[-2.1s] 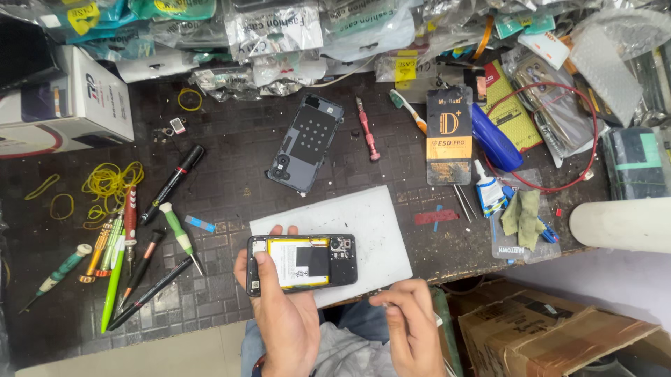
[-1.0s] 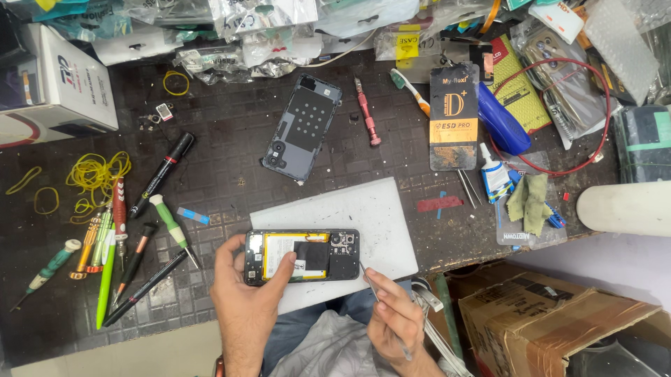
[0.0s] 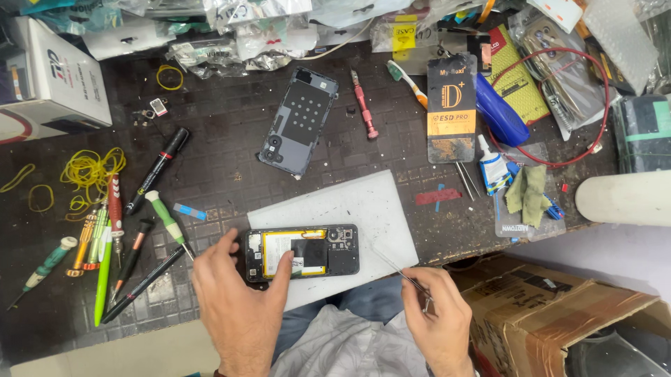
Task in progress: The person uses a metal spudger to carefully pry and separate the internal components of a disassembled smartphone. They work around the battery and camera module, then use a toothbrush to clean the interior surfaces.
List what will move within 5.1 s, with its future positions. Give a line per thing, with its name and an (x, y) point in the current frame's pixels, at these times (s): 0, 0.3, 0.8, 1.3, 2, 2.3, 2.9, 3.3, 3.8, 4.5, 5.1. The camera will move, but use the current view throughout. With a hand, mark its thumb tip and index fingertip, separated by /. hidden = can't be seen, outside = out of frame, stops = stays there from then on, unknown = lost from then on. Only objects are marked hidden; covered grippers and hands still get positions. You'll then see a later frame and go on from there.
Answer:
opened smartphone with exposed battery: (302, 252) (307, 247) (277, 248) (274, 253) (279, 254) (281, 254) (281, 254) (330, 253) (330, 253) (302, 256) (303, 254)
metal tweezers with flat prying end: (403, 274) (396, 278) (391, 273) (393, 267) (403, 267) (406, 267) (409, 266) (410, 264) (434, 274) (383, 312) (384, 311)
left hand: (289, 257)/(233, 231) (315, 263)/(297, 238) (341, 266)/(336, 237) (350, 268)/(352, 249) (357, 269)/(355, 257) (360, 267)/(355, 255) (355, 253)/(351, 245) (322, 252)/(323, 254) (151, 263)/(122, 280) (337, 256)/(332, 225) (339, 253)/(334, 225)
right hand: (406, 284)/(409, 271) (403, 286)/(402, 272) (403, 285)/(400, 271) (406, 277)/(403, 263) (410, 274)/(412, 263) (411, 274)/(413, 261) (411, 273)/(413, 261) (414, 272)/(414, 258) (434, 279)/(428, 274) (371, 291)/(380, 298) (372, 289)/(376, 297)

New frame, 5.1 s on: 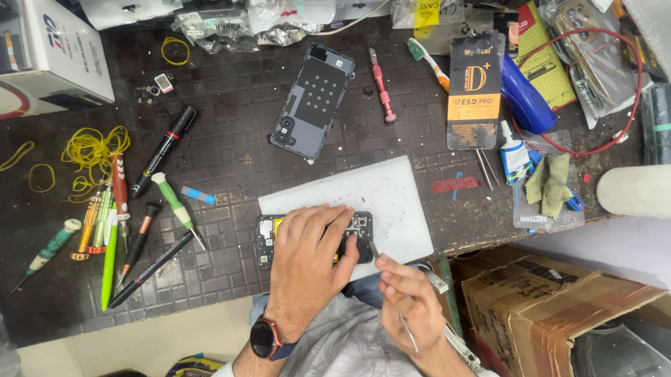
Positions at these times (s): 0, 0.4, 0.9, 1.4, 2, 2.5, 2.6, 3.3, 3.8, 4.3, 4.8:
metal tweezers with flat prying end: (395, 298) (393, 283) (401, 302) (398, 304) (393, 293) (393, 290) (390, 288) (389, 287) (385, 294) (387, 298) (386, 290)
right hand: (384, 276)/(389, 284) (389, 273)/(396, 285) (386, 276)/(391, 288) (383, 275)/(392, 290) (381, 269)/(389, 285) (383, 265)/(389, 282) (380, 262)/(387, 280) (380, 266)/(383, 279) stops

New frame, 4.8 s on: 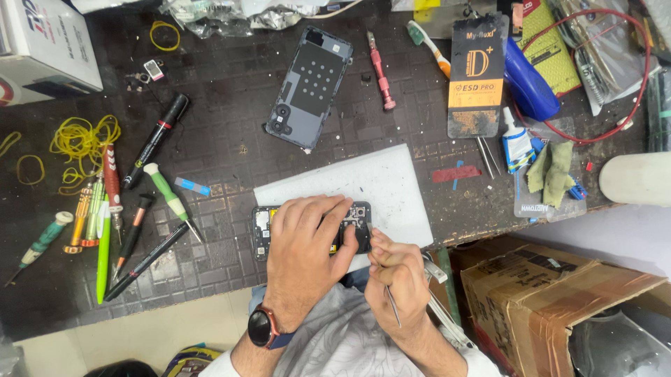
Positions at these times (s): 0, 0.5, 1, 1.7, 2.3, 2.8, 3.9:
metal tweezers with flat prying end: (385, 281) (386, 292) (407, 244) (397, 240) (395, 244) (394, 248) (394, 250)
left hand: (350, 230)/(346, 202) (350, 231)/(346, 203) (371, 260)/(365, 237) (373, 265)/(369, 234) (371, 272)/(367, 236) (371, 266)/(364, 224) (373, 260)/(364, 222)
right hand: (377, 259)/(381, 276) (376, 267)/(381, 285) (399, 251)/(390, 237) (392, 245)/(386, 233) (391, 246)/(386, 241) stops

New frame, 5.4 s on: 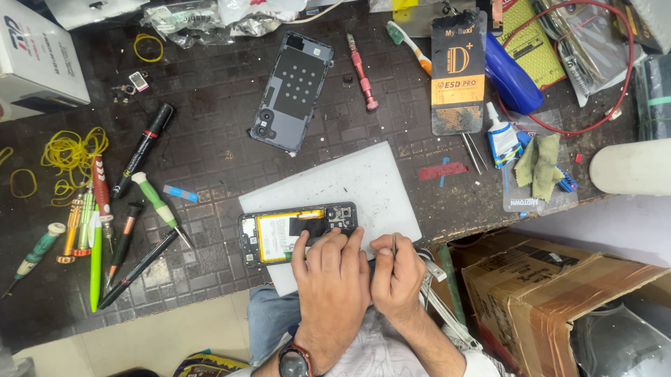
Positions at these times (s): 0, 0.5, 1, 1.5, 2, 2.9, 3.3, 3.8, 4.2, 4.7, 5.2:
opened smartphone with exposed battery: (299, 231) (300, 230) (300, 231) (302, 230) (304, 230) (305, 229) (305, 229) (305, 229) (305, 229) (304, 231) (315, 229)
metal tweezers with flat prying end: (394, 247) (396, 247) (396, 249) (394, 249) (393, 258) (393, 258) (393, 259) (394, 256) (390, 232) (413, 210) (422, 211)
left hand: (362, 259)/(358, 230) (364, 263)/(368, 239) (354, 238)/(351, 225) (351, 241)/(349, 230) (351, 234)/(343, 229) outside (12, 269)/outside (162, 275)/(108, 265) (324, 261)/(306, 192) (324, 262)/(304, 204) (335, 257)/(318, 202)
right hand: (388, 246)/(381, 242) (389, 245)/(381, 243) (388, 245)/(381, 243) (388, 246)/(380, 244) (387, 247)/(379, 244) (387, 248)/(378, 246) (387, 248)/(378, 247) (386, 251)/(377, 244) (387, 243)/(409, 196) (388, 237)/(419, 217) (420, 229)/(416, 218)

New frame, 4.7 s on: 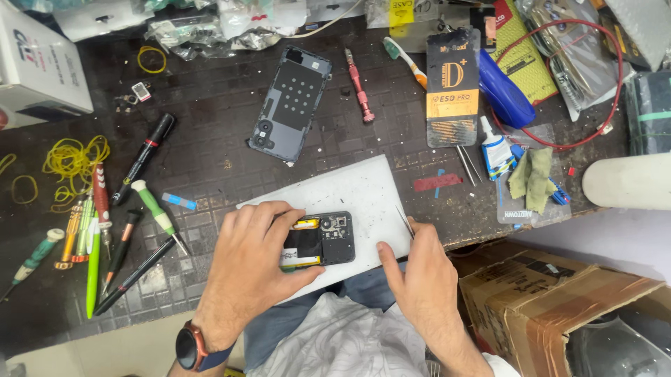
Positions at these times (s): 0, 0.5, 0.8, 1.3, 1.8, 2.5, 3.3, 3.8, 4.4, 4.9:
opened smartphone with exposed battery: (299, 242) (310, 240) (309, 241) (313, 248) (310, 243) stops
metal tweezers with flat prying end: (406, 221) (414, 222) (424, 289) (405, 266) (414, 261) (403, 287) (391, 284) (391, 287) (385, 293) (385, 287)
left hand: (318, 272)/(300, 215) (329, 267)/(313, 213) (332, 273)/(310, 213) (326, 286)/(323, 220) (337, 274)/(320, 217) (343, 271)/(320, 217) stops
right hand: (381, 247)/(412, 228) (413, 240)/(408, 229) (408, 269)/(407, 261) (392, 253)/(395, 250) (400, 252)/(402, 247) (383, 265)/(388, 264) (384, 263)/(381, 264) (382, 261)/(378, 261) (376, 266)/(373, 265) (377, 264)/(373, 264)

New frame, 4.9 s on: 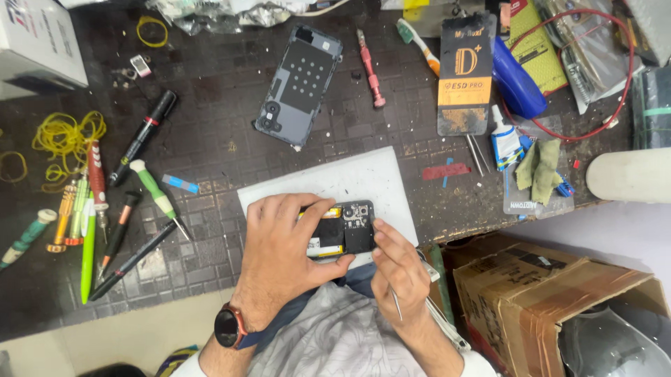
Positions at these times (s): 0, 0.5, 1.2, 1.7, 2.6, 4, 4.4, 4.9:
metal tweezers with flat prying end: (389, 279) (389, 279) (389, 276) (389, 272) (391, 270) (408, 273) (431, 252) (432, 250)
right hand: (381, 255)/(378, 255) (381, 252)/(378, 253) (381, 251)/(380, 256) (380, 243)/(379, 250) (380, 238)/(382, 248) (383, 236)/(389, 246) (407, 232)/(424, 237) (407, 232)/(424, 235)

